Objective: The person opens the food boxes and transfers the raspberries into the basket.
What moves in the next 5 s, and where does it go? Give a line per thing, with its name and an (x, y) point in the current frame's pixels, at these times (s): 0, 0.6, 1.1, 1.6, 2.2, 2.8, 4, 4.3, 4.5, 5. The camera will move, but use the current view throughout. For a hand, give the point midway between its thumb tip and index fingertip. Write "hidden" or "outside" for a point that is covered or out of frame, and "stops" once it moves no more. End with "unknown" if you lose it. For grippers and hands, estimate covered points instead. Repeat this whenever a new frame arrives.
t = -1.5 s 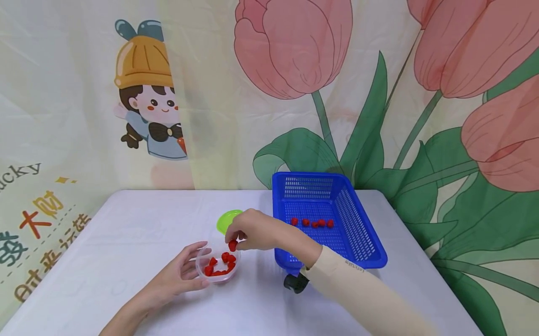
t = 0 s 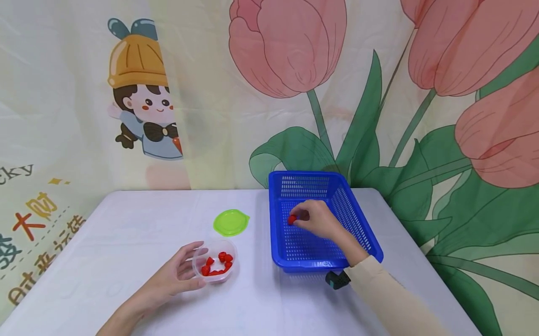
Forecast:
red raspberry: (291, 220) (293, 223) (293, 228) (293, 231) stops
right hand: (278, 218) (279, 221) (279, 226) (279, 229) (279, 230) (278, 226) (214, 242) (205, 252) (203, 255) (204, 258)

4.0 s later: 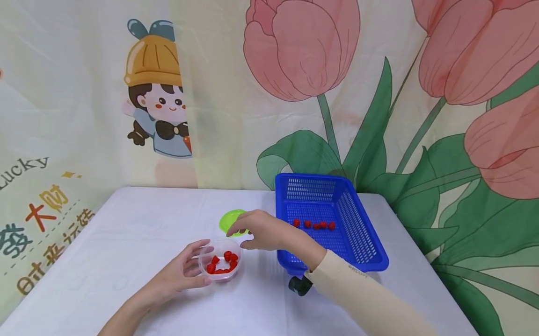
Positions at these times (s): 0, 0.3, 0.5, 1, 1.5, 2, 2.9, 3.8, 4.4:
red raspberry: (233, 258) (233, 258) hidden hidden hidden hidden (225, 260) (266, 229) (301, 223)
right hand: (222, 241) (212, 250) (210, 253) (210, 256) (210, 259) (209, 260) (209, 261) (251, 231) (288, 222)

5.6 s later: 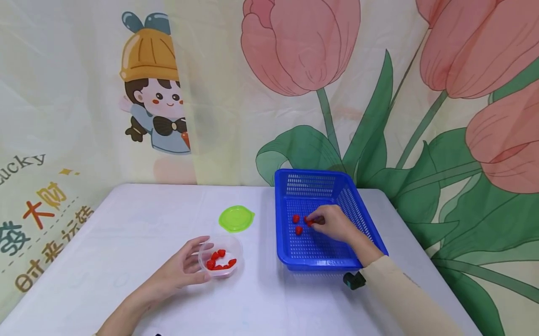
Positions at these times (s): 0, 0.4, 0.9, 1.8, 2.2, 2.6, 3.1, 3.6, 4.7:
right hand: (295, 221) (296, 224) (294, 227) (294, 227) (292, 225) (281, 221) (245, 226) (215, 243) (207, 251)

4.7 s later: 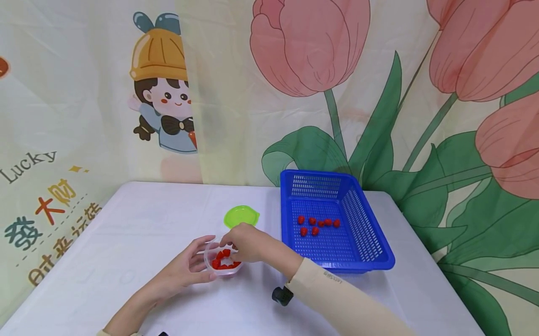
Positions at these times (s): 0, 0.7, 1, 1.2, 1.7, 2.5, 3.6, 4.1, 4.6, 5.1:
red raspberry: (227, 253) (227, 253) (227, 253) (227, 253) (227, 255) (227, 257) (264, 239) (298, 228) (318, 226) (324, 228)
right hand: (213, 250) (210, 254) (211, 255) (210, 257) (211, 257) (212, 258) (251, 241) (284, 229) (303, 226) (309, 227)

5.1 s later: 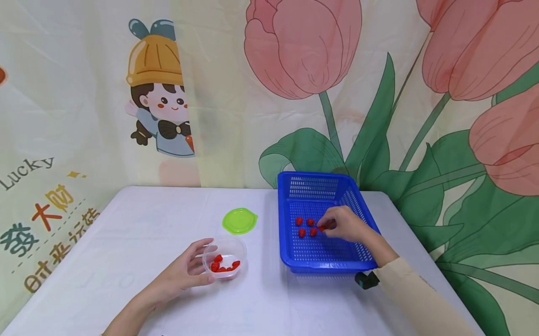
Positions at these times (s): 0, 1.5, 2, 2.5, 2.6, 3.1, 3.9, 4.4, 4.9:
right hand: (306, 228) (307, 231) (307, 231) (304, 226) (301, 224) (271, 225) (222, 240) (212, 250) (210, 254)

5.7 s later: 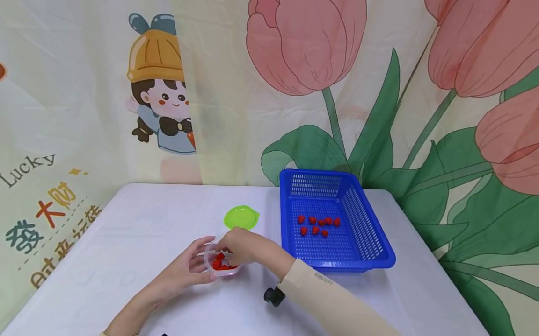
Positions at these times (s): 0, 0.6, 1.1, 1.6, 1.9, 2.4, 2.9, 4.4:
red raspberry: (221, 257) (221, 257) (222, 258) (224, 257) (225, 255) (231, 252) (248, 241) (331, 224)
right hand: (209, 256) (210, 258) (209, 258) (209, 258) (210, 258) (216, 253) (233, 243) (315, 224)

